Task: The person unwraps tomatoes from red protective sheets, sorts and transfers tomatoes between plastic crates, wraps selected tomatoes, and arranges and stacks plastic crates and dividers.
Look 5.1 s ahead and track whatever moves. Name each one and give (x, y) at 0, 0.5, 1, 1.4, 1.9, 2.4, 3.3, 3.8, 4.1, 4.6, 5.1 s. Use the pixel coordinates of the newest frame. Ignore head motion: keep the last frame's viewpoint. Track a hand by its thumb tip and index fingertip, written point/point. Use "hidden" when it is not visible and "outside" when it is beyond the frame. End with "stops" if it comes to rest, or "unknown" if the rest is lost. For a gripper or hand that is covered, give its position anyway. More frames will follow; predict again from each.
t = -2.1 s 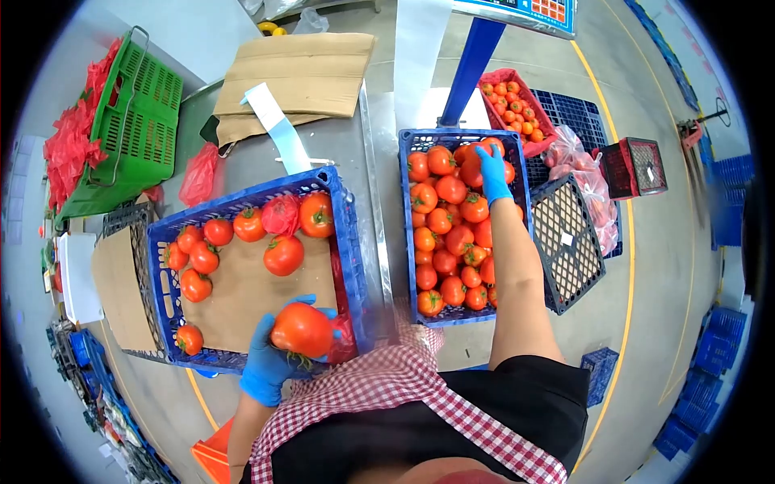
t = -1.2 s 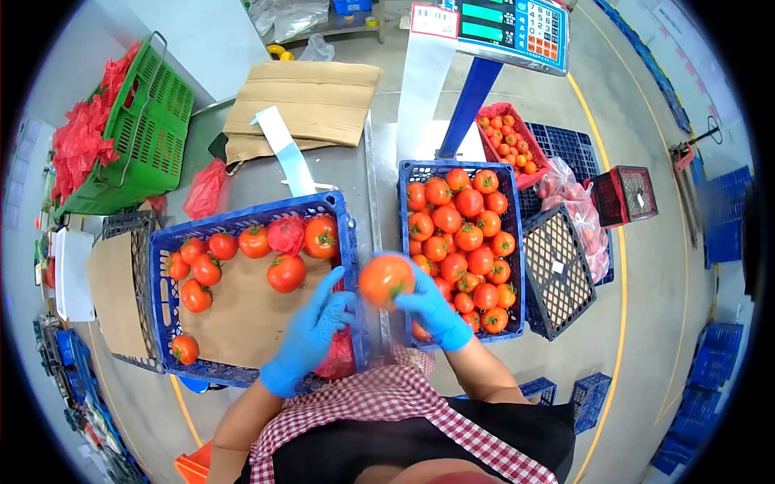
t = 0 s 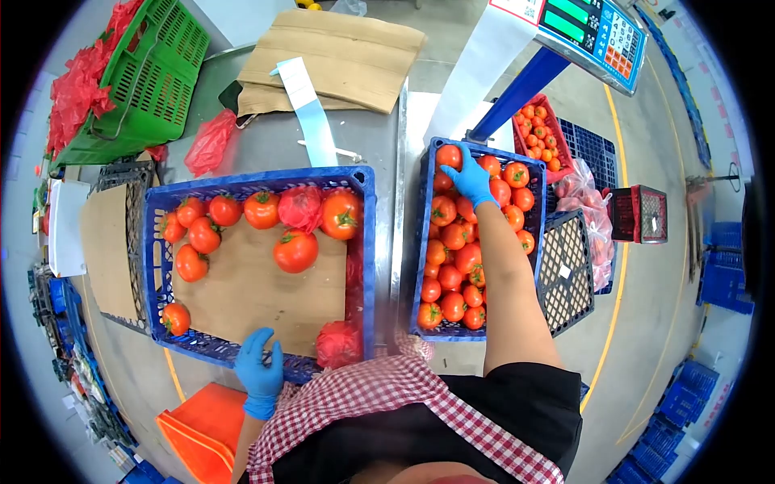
smooth red tomato: (224, 209) (224, 209) (224, 209) (224, 209) (224, 209) (224, 209) (380, 296) (485, 288) (495, 292) stops
orange-red tomato with small stem: (295, 250) (295, 250) (295, 250) (295, 250) (295, 250) (280, 290) (247, 264) stops
left hand: (275, 344)/(268, 332) (276, 345)/(271, 334) (280, 346)/(274, 334) (231, 315)/(225, 295) (174, 274)/(168, 257) (196, 276)/(187, 256) (311, 307)/(328, 308) (244, 306)/(254, 298) (250, 315)/(258, 305) unknown
right hand: (444, 168)/(458, 144) (458, 156)/(469, 159) (467, 232)/(478, 216) (467, 280)/(476, 265) (300, 285)/(284, 251) (278, 299)/(275, 265) (391, 317)/(377, 280) (489, 286)/(489, 281) (457, 285)/(473, 273) (455, 280)/(470, 267) (437, 281)/(448, 263)

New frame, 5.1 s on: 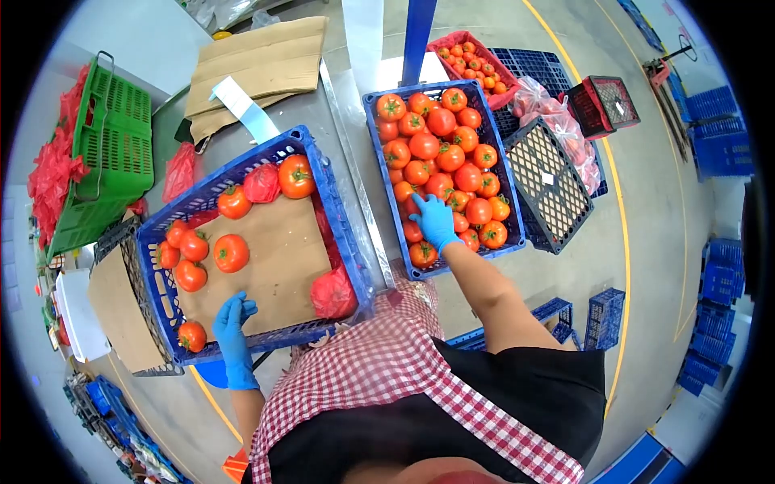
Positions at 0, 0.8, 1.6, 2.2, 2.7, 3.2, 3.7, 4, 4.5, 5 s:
left hand: (236, 302)/(242, 294) (249, 312)/(244, 308) (249, 316)/(247, 312) (251, 317)/(248, 312) (252, 316)/(251, 311) (254, 317)/(253, 313) (253, 316)/(252, 311) (252, 315)/(248, 309) (143, 336)/(137, 332) (158, 349)/(137, 348)
right hand: (414, 216)/(417, 196) (381, 120)/(394, 91) (400, 123)/(413, 100) (482, 177)/(490, 166) (419, 150)/(433, 135) (477, 199)/(494, 189) (469, 216)/(487, 196) (422, 239)/(437, 216) (438, 254)/(446, 242) (439, 301)/(446, 293)

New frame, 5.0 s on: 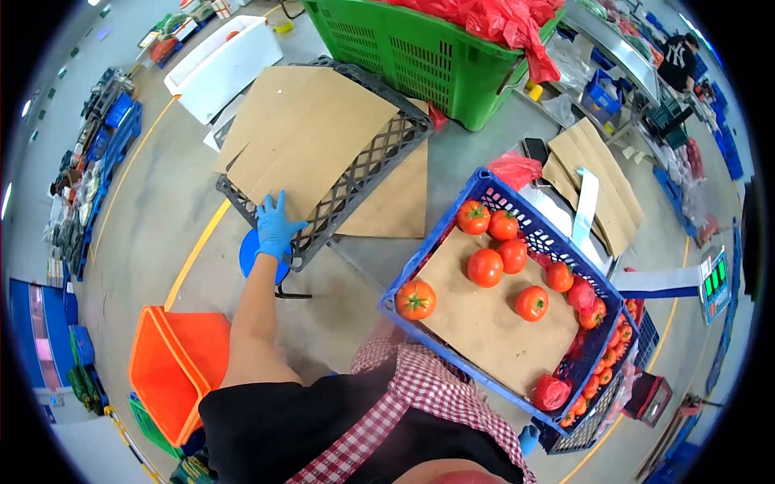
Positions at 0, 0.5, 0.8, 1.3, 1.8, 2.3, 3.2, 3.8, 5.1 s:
brown cardboard divider sheet: (303, 136) (313, 131) (313, 133) (291, 105) (562, 134) (620, 369) (600, 371) stops
black plastic lattice crate lid: (337, 169) (337, 169) (337, 169) (337, 169) (337, 169) (337, 169) (318, 164) (304, 146) (602, 385)
left hand: (304, 224)/(281, 191) (306, 212)/(297, 184) (312, 212)/(295, 187) (241, 164)/(234, 150) (555, 330)/(544, 273) (600, 420)/(610, 398) (273, 266)/(244, 261) (239, 210)/(246, 200) (610, 387)/(601, 374)
right hand: (525, 428)/(528, 427) (529, 417)/(532, 417) (530, 442)/(531, 441) (519, 441)/(518, 439) (631, 406)/(640, 399) (613, 414)/(618, 409) (574, 434)/(574, 433) (515, 462)/(522, 459) (619, 427)/(619, 423)

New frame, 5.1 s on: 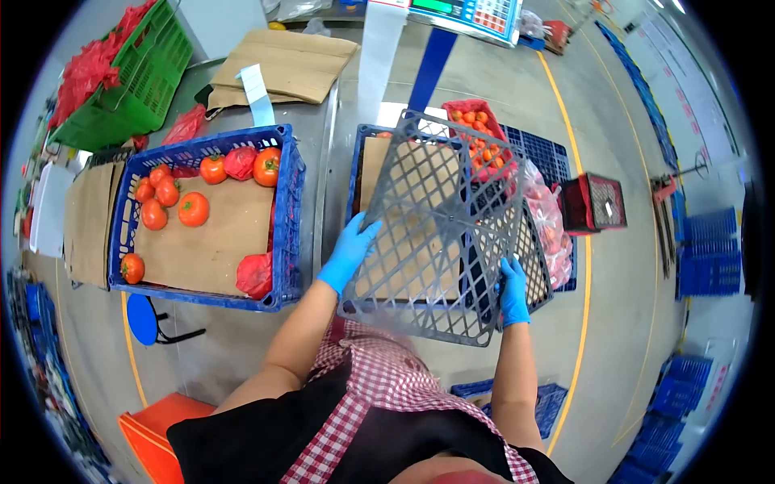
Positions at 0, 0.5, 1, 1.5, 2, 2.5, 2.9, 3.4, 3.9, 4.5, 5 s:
black plastic lattice crate lid: (438, 226) (413, 200) (413, 207) stops
left hand: (376, 220)/(370, 214) (351, 219)/(347, 216) (354, 224)/(343, 222) (355, 225)/(344, 224) (354, 224)/(342, 219) (356, 230)/(349, 227) (359, 230)/(357, 224) (356, 226)/(350, 218) stops
right hand: (504, 259)/(502, 254) (470, 227)/(470, 224) (465, 235)/(470, 233) (464, 237)/(471, 236) (463, 232)/(469, 232) (469, 248)/(472, 238) (467, 245)/(466, 236) (464, 238)/(465, 230) (462, 242)/(467, 231) (461, 234)/(467, 223) (466, 227)/(470, 221)

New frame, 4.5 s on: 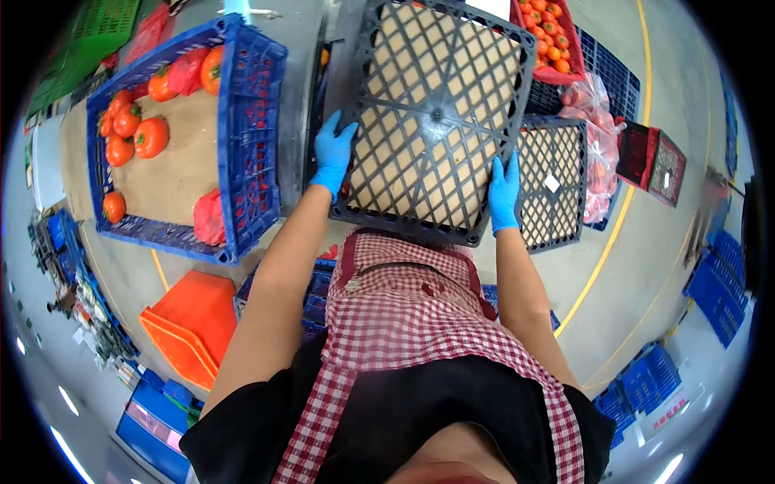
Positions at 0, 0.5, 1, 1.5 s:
right hand: (497, 160)/(509, 146) (507, 154)/(514, 144) (508, 158)/(500, 165) (517, 140)/(516, 140)

